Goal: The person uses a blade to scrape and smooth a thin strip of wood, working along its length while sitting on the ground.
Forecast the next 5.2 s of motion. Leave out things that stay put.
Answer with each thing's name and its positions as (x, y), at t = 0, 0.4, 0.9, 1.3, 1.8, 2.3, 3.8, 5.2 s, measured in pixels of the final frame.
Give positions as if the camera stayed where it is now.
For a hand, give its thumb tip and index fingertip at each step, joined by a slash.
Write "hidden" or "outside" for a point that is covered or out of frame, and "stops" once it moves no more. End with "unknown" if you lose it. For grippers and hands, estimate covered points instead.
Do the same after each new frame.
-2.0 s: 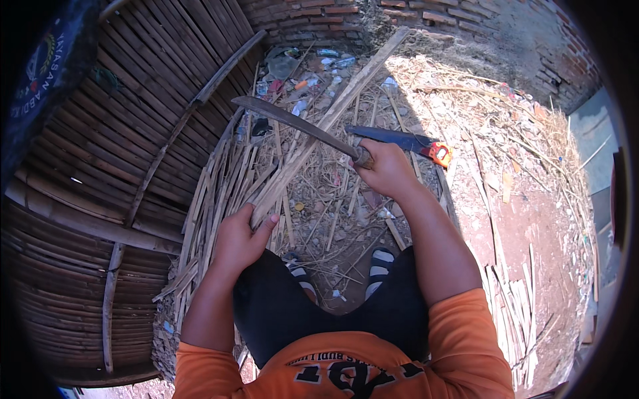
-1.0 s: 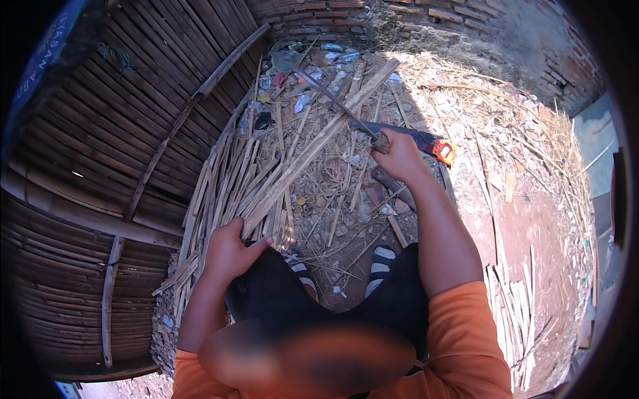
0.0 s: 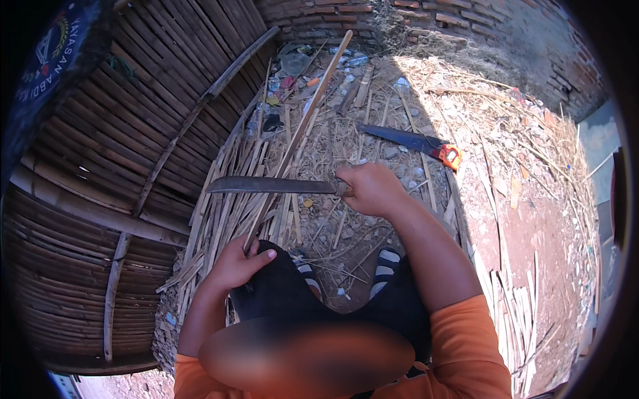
machete: (282, 186) (282, 190) (272, 206) (304, 158) (285, 181) (280, 193) (330, 132) (285, 187)
pale bamboo strip: (300, 135) (320, 149) (317, 151) (310, 157) (316, 150) (317, 151) (320, 155) (321, 139)
left hand: (272, 255)/(250, 258) (274, 252)/(250, 255) (270, 249)/(244, 253) (258, 249)/(234, 254) (261, 242)/(237, 248) (259, 244)/(235, 249) (256, 246)/(231, 247) (273, 246)/(247, 249)
right hand: (347, 190)/(353, 179) (351, 194)/(351, 183) (343, 202)/(342, 190) (355, 188)/(360, 177) (348, 195)/(349, 184) (347, 197)/(348, 184) (381, 169)/(389, 155) (354, 188)/(360, 176)

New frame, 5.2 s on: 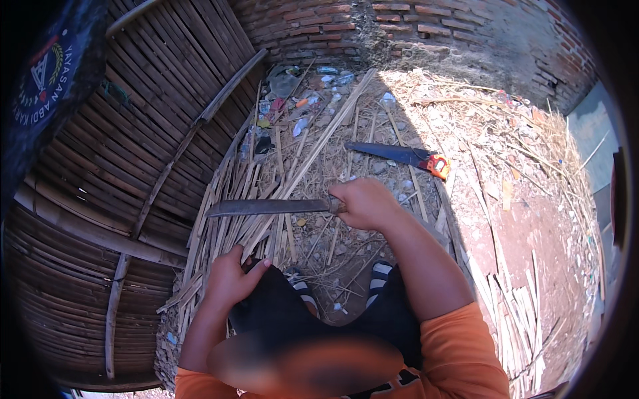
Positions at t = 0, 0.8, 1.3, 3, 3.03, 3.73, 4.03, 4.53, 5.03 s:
machete: (277, 206) (262, 214) (281, 183) (429, 76) (436, 76) (458, 262) (466, 263) (456, 263) (480, 243)
left hand: (267, 263)/(243, 266) (263, 249)/(240, 255) (265, 251)/(242, 256) (204, 228)/(192, 217) (205, 222)/(194, 213) (248, 215)/(248, 210) (248, 219)/(248, 214) (255, 221)/(253, 216) (257, 214)/(258, 208)
right hand: (342, 205)/(348, 193) (326, 214)/(329, 202) (339, 200)/(343, 190) (415, 132)/(427, 141) (418, 130)/(431, 140) (446, 287)/(456, 286) (458, 290)/(465, 286) (451, 291)/(457, 289) (466, 281)/(472, 280)

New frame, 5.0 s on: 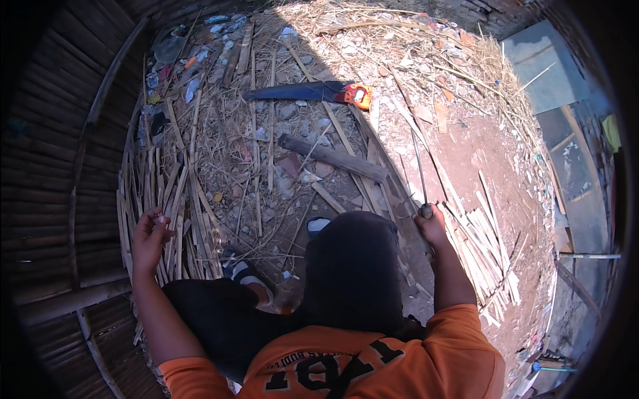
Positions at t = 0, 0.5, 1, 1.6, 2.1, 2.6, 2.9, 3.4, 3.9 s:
machete: (420, 175) (444, 90) (211, 86) (206, 8) (192, 180) (140, 194) (163, 188) (174, 190) (216, 158)
wide brownish bamboo strip: (387, 165) (368, 80) (178, 165) (212, 176) (179, 189) (131, 238) (136, 239) (122, 226) (136, 219)
left hand: (161, 218)/(161, 211) (159, 192)/(158, 176) (104, 207)/(60, 205) (176, 215)/(160, 216) (148, 251)/(137, 256) (120, 254)/(111, 252) (119, 260)/(89, 244) (27, 275)/(37, 228) (49, 240)/(69, 223)
right hand: (413, 217)/(419, 215) (419, 164)/(431, 157) (273, 173)/(277, 151) (276, 44)/(300, 24) (255, 178)/(260, 160) (196, 212)/(185, 186) (204, 218)/(203, 200) (212, 219)/(213, 202) (227, 193)/(243, 182)

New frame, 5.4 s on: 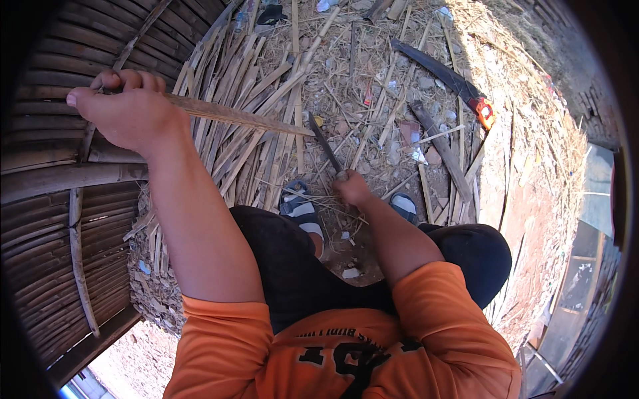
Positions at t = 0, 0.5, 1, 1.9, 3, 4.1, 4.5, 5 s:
machete: (326, 148) (325, 160) (326, 89) (318, 135) (324, 121) (331, 104) (328, 151) (329, 163)
left hand: (72, 101)/(117, 81) (105, 54)/(117, 79) (108, 51)/(118, 68) (107, 56)/(113, 70) (103, 59)/(115, 71) (102, 63)/(110, 75) (107, 56)/(122, 64) (107, 58)/(122, 63)
right hand: (334, 182)/(342, 180) (331, 185)/(342, 177) (323, 142)/(334, 132) (326, 177)/(336, 169) (328, 174)/(337, 164) (331, 168)/(338, 159) (339, 192)/(342, 188) (336, 193)/(345, 183)

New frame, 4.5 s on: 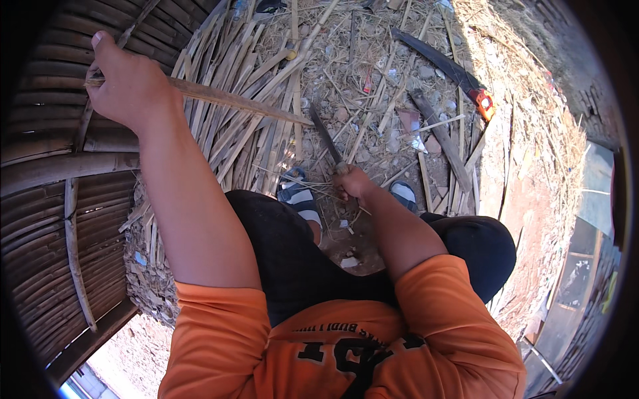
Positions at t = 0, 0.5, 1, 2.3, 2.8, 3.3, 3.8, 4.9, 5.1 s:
machete: (326, 138) (327, 150) (323, 113) (329, 152) (320, 82) (331, 148) (323, 113) (322, 106) (321, 133)
left hand: (103, 37)/(118, 47) (103, 40)/(118, 46) (102, 37)/(120, 45) (100, 45)/(110, 58) (102, 42)/(110, 57) (100, 43)/(116, 55) (100, 46)/(112, 60) stops
right hand: (338, 179)/(341, 175) (335, 180)/(344, 170) (336, 160)/(345, 148) (343, 185)/(351, 178) (332, 138)/(340, 128) (345, 183)/(349, 177) (335, 167)/(344, 156) (333, 158)/(341, 150) (337, 168)/(343, 162)

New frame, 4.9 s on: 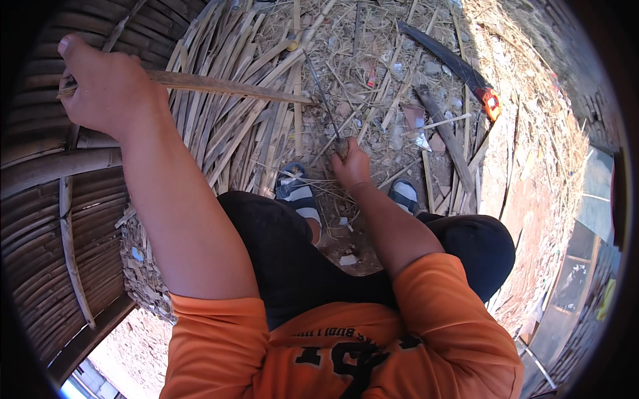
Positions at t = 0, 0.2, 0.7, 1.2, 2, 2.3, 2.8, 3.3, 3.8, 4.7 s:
machete: (323, 100) (322, 127) (338, 54) (330, 119) (329, 120) (335, 57) (333, 123) (329, 138) (319, 78) (316, 73)
left hand: (75, 41)/(92, 55) (78, 40)/(94, 57) (78, 41)/(101, 46) (82, 36)/(105, 43) (80, 38)/(105, 43) (75, 44)/(101, 48) (85, 35)/(113, 46) (78, 49)/(104, 54) stops
right hand: (334, 155)/(342, 146) (337, 165)/(343, 158) (329, 121)/(340, 109) (336, 163)/(335, 163) (336, 162)/(337, 162) (329, 128)/(339, 118) (339, 166)/(337, 167) (343, 175)/(352, 164) (335, 139)/(342, 127) (335, 140)/(340, 135)

